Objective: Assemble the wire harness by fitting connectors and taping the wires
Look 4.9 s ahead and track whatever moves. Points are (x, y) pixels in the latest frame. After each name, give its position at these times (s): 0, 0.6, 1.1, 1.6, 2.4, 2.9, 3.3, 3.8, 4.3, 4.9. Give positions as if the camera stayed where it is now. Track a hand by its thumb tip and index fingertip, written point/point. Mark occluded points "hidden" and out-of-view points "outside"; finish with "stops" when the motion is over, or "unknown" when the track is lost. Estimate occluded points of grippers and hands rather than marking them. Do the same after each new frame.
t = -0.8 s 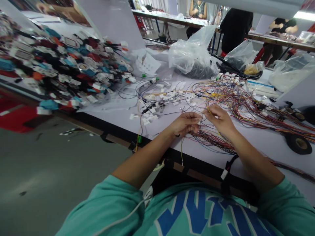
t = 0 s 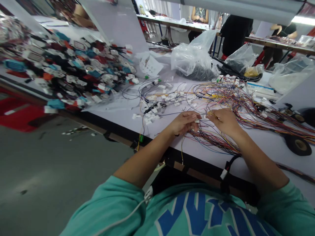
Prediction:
right hand: (206, 115)/(210, 122) (209, 114)/(210, 120) (207, 115)/(209, 121) (207, 116)/(209, 121) (204, 118)/(206, 123) (202, 121)/(205, 125) (204, 119)/(209, 123) (202, 121)/(208, 126) (202, 120)/(206, 126) (208, 116)/(204, 112)

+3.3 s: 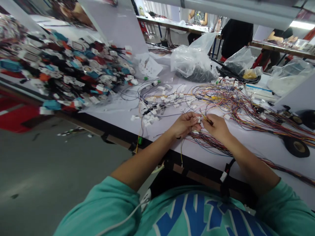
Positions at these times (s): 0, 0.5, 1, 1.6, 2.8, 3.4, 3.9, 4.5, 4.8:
right hand: (203, 121)/(208, 125) (202, 123)/(208, 128) (202, 122)/(206, 128) (207, 118)/(204, 114) (206, 121)/(208, 124) (203, 123)/(204, 127) (204, 122)/(206, 126) (202, 124)/(202, 128) (206, 114)/(205, 114)

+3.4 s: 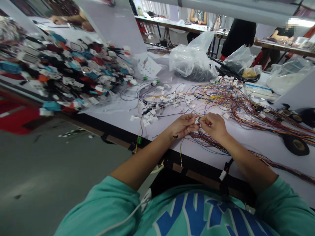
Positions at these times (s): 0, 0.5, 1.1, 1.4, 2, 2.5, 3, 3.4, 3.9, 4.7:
left hand: (198, 119)/(198, 119) (198, 120)/(197, 120) (199, 121)/(198, 120) (198, 121)/(199, 118) (198, 126)/(199, 123) (196, 125)/(197, 121) (197, 124)/(197, 120) (198, 124)/(197, 120) (197, 124)/(197, 121) (196, 121)/(199, 121)
right hand: (202, 122)/(203, 126) (203, 122)/(206, 125) (201, 123)/(202, 127) (205, 113)/(203, 114) (206, 115)/(206, 116) (206, 122)/(207, 124) (206, 122)/(206, 124) (205, 122)/(205, 124) (205, 123)/(204, 125) (205, 125)/(204, 127)

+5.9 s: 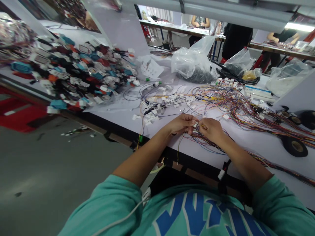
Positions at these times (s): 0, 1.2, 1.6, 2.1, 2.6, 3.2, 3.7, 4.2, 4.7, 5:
right hand: (201, 126)/(199, 128) (201, 125)/(202, 128) (202, 124)/(203, 126) (201, 122)/(202, 123) (203, 119)/(203, 119) (205, 123)/(206, 125) (204, 123)/(204, 126) stops

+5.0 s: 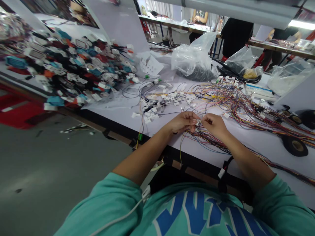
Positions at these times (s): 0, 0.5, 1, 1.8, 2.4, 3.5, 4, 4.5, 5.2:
white connector with colored wires: (198, 122) (198, 122) (193, 111) (205, 101) (203, 101) (206, 100) (214, 104) (206, 110) (204, 109)
left hand: (199, 123)/(198, 121) (200, 122)/(198, 120) (193, 110)/(192, 108) (203, 126)/(203, 124) (190, 105)/(189, 108) (194, 101)/(193, 98) (209, 95)/(215, 101) (207, 102)/(209, 107) (205, 98)/(210, 108)
right hand: (202, 122)/(203, 125) (202, 121)/(203, 125) (203, 123)/(205, 123) (220, 114)/(220, 118) (220, 114)/(220, 117) (221, 112)/(222, 116) (227, 126)/(231, 130) (255, 148)/(253, 149) (265, 158)/(258, 154)

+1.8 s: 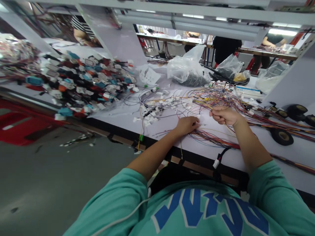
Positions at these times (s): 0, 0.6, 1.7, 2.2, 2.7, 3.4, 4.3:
white connector with colored wires: (197, 102) (194, 102) (197, 101) (204, 103) (198, 109) (196, 109) (235, 107)
left hand: (198, 125)/(198, 124) (184, 107)/(183, 110) (188, 104)/(187, 101) (200, 97)/(204, 100) (198, 103)/(199, 107) (196, 99)/(200, 107) (247, 113)/(237, 126)
right hand: (210, 112)/(212, 115) (210, 112)/(211, 115) (211, 110)/(213, 113) (218, 123)/(222, 125) (244, 140)/(243, 141) (256, 150)/(251, 147) (271, 141)/(268, 127)

